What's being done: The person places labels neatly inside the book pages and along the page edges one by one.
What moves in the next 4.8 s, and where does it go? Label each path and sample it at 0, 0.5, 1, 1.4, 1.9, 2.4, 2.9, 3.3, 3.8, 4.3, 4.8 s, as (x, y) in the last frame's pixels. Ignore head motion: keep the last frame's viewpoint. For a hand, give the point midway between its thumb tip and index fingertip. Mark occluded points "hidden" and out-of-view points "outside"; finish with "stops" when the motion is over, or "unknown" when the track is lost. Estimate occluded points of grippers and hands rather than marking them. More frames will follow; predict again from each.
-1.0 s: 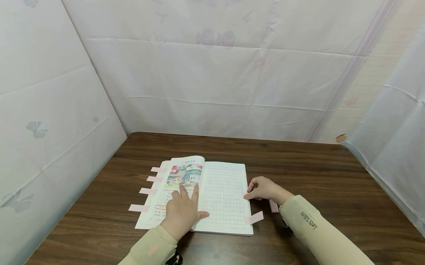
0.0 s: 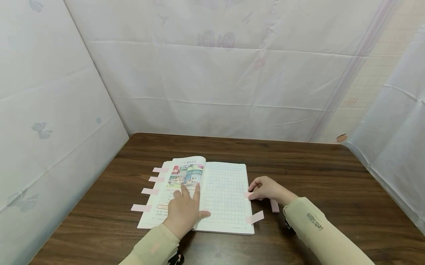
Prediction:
right hand: (243, 196) (249, 186) (260, 187) (264, 193) (266, 193) (266, 194) (268, 199) (272, 204) (270, 205) (274, 202) (275, 203)

